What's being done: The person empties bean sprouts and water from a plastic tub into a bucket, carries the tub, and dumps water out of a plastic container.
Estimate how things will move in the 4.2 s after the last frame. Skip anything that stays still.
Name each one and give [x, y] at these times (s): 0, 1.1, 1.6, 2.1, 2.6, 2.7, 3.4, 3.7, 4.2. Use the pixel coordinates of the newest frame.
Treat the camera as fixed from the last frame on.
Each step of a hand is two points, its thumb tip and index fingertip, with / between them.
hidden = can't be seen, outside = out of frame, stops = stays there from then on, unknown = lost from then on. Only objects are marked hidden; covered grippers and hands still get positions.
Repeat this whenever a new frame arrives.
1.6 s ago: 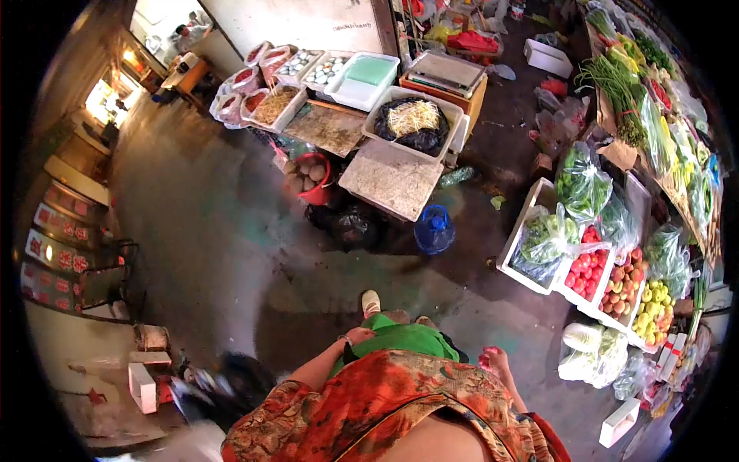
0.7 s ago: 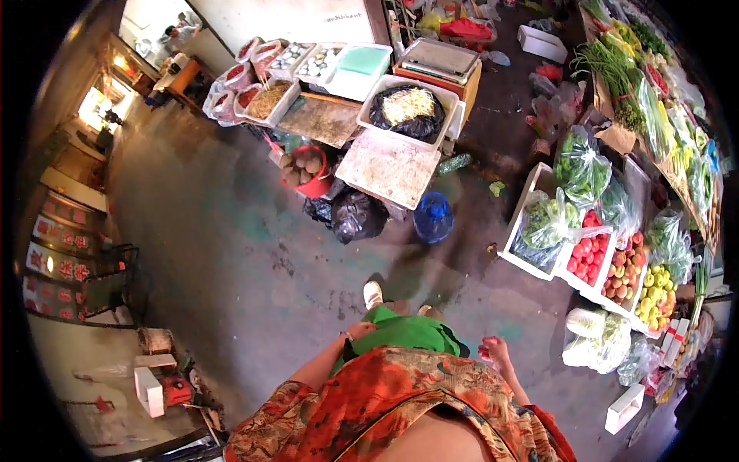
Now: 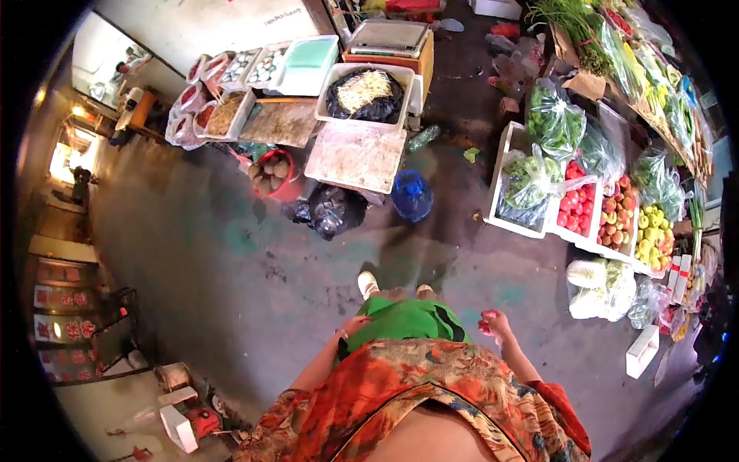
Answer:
left hand: [368, 321]/[370, 317] [370, 316]/[373, 314] [352, 312]/[354, 308] [337, 325]/[343, 327] [383, 363]/[387, 360] [388, 369]/[392, 366] [391, 422]/[392, 420] [367, 438]/[369, 435] outside
right hand: [484, 316]/[482, 315] [485, 312]/[482, 312] [450, 253]/[450, 256] [395, 210]/[396, 212] [352, 215]/[354, 214] [331, 241]/[334, 240] [305, 341]/[307, 341] [284, 360]/[286, 359] [246, 433]/[248, 433]

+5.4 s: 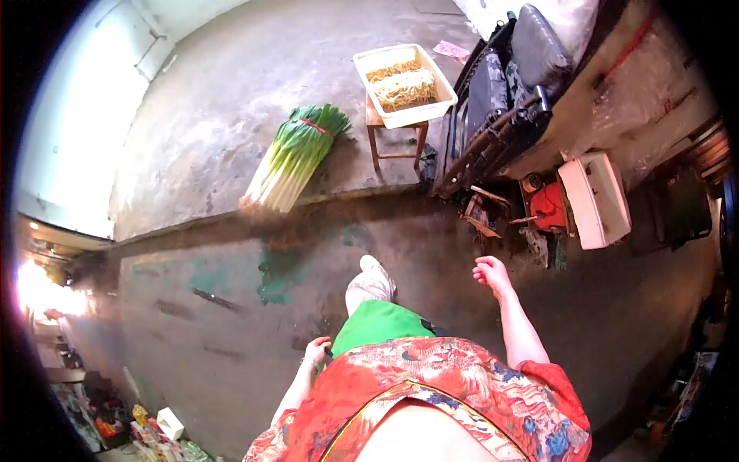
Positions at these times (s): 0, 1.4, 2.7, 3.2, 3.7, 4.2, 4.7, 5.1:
pile of bean sprouts: [401, 85] [395, 69] [392, 51] [396, 71] [398, 78] [397, 70] [396, 65] [397, 71]
left hand: [331, 344]/[331, 338] [353, 212]/[352, 214] [351, 207]/[350, 208] [352, 210]/[351, 212] [355, 205]/[354, 207] stops
right hand: [480, 264]/[478, 261] [399, 95]/[401, 80] [408, 52]/[404, 53] [395, 77]/[393, 61] [408, 99]/[398, 89] [417, 70]/[415, 72] [414, 64]/[411, 67] [397, 94]/[386, 76]

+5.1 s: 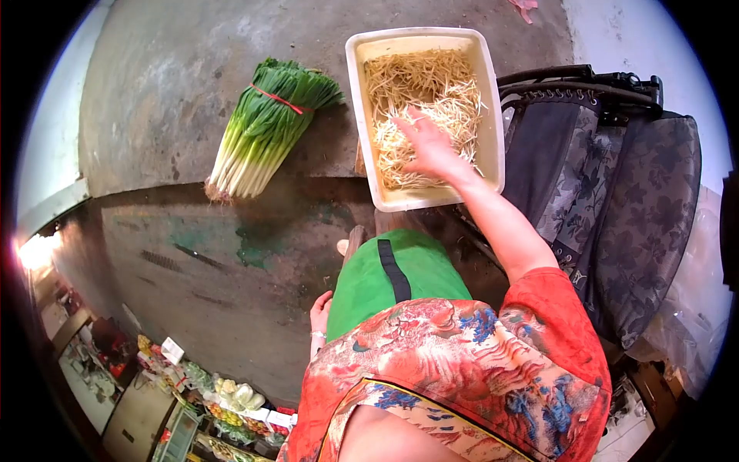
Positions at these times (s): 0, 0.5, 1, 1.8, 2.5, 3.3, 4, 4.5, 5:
cream plastic tub: [426, 118] [426, 118] [426, 118] [426, 118] [426, 118] [426, 118] [426, 118] [418, 123] [374, 248]
pile of bean sprouts: [424, 119] [422, 119] [424, 121] [423, 119] [423, 120] [422, 119] [421, 124] [421, 124] [382, 278]
left hand: [331, 299]/[331, 292] [332, 301]/[331, 294] [333, 299]/[331, 292] [333, 299]/[331, 292] [331, 298]/[330, 292] [331, 299]/[331, 292] [332, 297]/[332, 291] [326, 285]/[325, 278] [308, 298]/[312, 280]
right hand: [411, 164]/[400, 118] [417, 149]/[411, 123] [453, 130]/[441, 121] [463, 130]/[444, 115] [448, 125]/[452, 109] [423, 159]/[412, 148] [443, 136]/[452, 106] [484, 161]/[488, 141] [418, 309]/[417, 292]

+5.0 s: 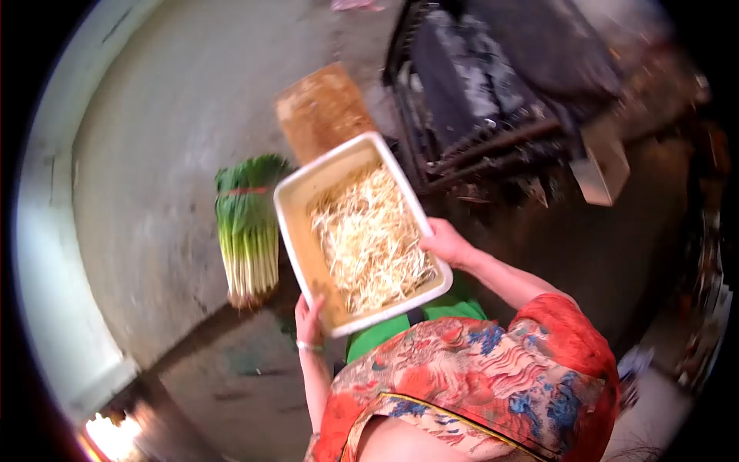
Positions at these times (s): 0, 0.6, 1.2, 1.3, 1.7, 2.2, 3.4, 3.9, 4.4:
cream plastic tub: [363, 233] [465, 321] [606, 312] [619, 307] [649, 276] [668, 234] [655, 155] [657, 156] [661, 157]
pile of bean sprouts: [369, 239] [480, 337] [620, 326] [633, 321] [667, 284] [682, 238] [661, 136] [655, 127] [660, 124]
left hand: [320, 299]/[318, 285] [404, 360]/[409, 342] [571, 332]/[569, 322] [590, 323]/[589, 313] [627, 277]/[626, 268] [651, 244]/[647, 236] [650, 168]/[647, 172] [644, 181]/[645, 188] [655, 179]/[652, 183]
right hand: [421, 245]/[410, 233] [513, 354]/[511, 343] [637, 344]/[641, 331] [646, 338]/[650, 326] [677, 301]/[678, 290] [695, 243]/[694, 235] [669, 131]/[665, 126] [672, 126]/[668, 124] [675, 133]/[671, 131]

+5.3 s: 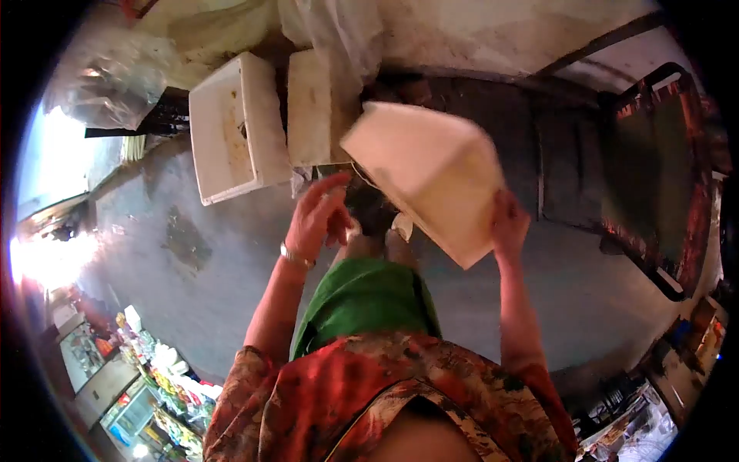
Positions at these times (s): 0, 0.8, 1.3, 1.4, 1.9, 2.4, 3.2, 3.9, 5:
cream plastic tub: [430, 179] [433, 169] [411, 236] [375, 255] [278, 284] [292, 350] [294, 364] [268, 376] [199, 348]
dirty white bucket: [413, 149] [413, 149] [413, 149] [413, 149] [413, 149] [413, 149] [413, 161] [372, 221] [189, 202]
left hand: [343, 196]/[354, 190] [339, 285]/[344, 281] [307, 299]/[311, 291] [297, 299]/[295, 283] [278, 316]/[274, 318] [285, 366]/[283, 369] [294, 381]/[294, 384] [270, 386]/[273, 387] [201, 357]/[208, 360]
right hand: [491, 203]/[491, 201] [486, 223]/[474, 211] [471, 251]/[465, 247] [425, 259]/[426, 257] [302, 254]/[305, 239] [378, 209]/[386, 188] [425, 167]/[427, 176] [320, 227]/[332, 235] [164, 204]/[170, 207]

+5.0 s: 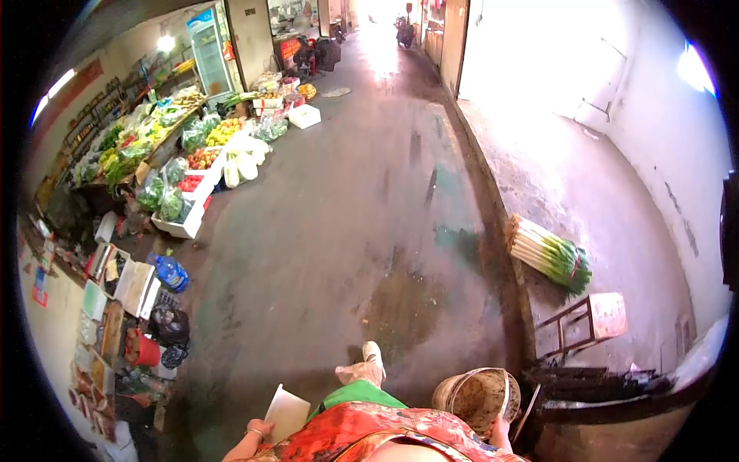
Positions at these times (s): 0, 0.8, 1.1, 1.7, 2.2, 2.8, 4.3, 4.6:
cream plastic tub: [285, 416] [338, 240] [359, 222] [377, 135] [395, 124] [403, 98] [407, 69] [417, 72]
dirty white bucket: [476, 405] [488, 293] [489, 260] [481, 189] [476, 160] [474, 129] [443, 81] [443, 83]
left hand: [274, 425]/[268, 427] [329, 241]/[323, 247] [352, 221]/[345, 228] [372, 133]/[367, 137] [392, 121]/[389, 125] [400, 95]/[397, 98] [408, 68]/[406, 70] [416, 69]/[415, 71]
right hand: [499, 413]/[493, 421] [501, 283]/[499, 290] [499, 238]/[497, 244] [491, 176]/[491, 181] [485, 148]/[485, 153] [477, 120]/[478, 124] [449, 75]/[449, 75] [448, 78]/[448, 78]

